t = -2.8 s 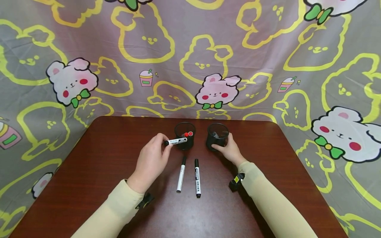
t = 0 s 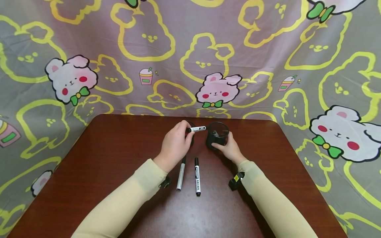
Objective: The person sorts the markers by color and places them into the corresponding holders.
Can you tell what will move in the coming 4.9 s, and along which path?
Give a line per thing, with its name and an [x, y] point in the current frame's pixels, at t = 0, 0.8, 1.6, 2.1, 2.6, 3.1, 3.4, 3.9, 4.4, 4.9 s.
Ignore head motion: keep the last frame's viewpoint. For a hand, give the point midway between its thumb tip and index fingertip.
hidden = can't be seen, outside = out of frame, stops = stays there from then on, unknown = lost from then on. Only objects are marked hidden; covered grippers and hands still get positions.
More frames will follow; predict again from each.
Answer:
white marker with black cap: [199, 129] [201, 128] [204, 128] [207, 127] [209, 128] [212, 131] [212, 131] [213, 133] stops
left hand: [191, 131] [193, 131] [198, 129] [201, 127] [204, 127] [208, 129] [209, 130] [212, 131] stops

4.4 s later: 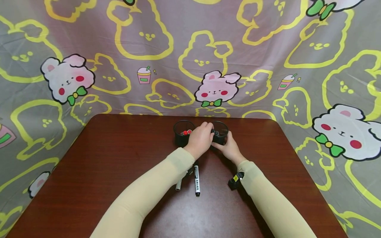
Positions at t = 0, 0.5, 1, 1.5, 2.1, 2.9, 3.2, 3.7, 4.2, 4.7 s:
left hand: [213, 131] [213, 132] [207, 138] [202, 145] [192, 144] [184, 157] [182, 162] [180, 168] [180, 172] [180, 176]

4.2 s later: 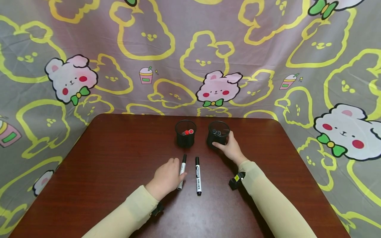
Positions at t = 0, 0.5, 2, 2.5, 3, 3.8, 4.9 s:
white marker with black cap: [182, 172] [182, 172] [185, 170] [184, 169] [184, 168] [183, 166] [181, 161]
left hand: [181, 172] [181, 175] [182, 184] [180, 185] [179, 184] [175, 178] [171, 167]

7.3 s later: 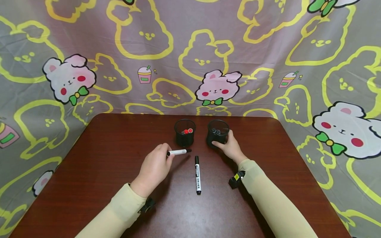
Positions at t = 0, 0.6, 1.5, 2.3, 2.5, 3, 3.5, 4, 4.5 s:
white marker with black cap: [179, 152] [180, 148] [183, 143] [186, 140] [186, 140] [188, 139] [189, 137] stops
left hand: [171, 155] [173, 152] [175, 146] [178, 144] [179, 144] [180, 142] [181, 141] stops

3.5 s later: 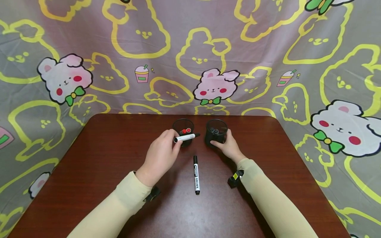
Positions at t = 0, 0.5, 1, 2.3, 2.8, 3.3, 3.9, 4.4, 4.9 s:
white marker with black cap: [187, 137] [187, 137] [188, 136] [192, 131] [195, 130] [199, 129] [202, 126] [205, 125] [207, 126]
left hand: [179, 141] [180, 141] [181, 139] [186, 133] [189, 132] [193, 131] [196, 127] [199, 126] [202, 126]

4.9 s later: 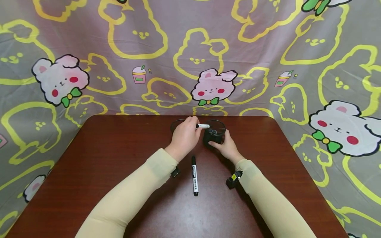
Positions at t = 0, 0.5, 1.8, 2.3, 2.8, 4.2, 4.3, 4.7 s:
left hand: [200, 127] [200, 128] [205, 131] [207, 131] [207, 130] [198, 132] [198, 134] [196, 143]

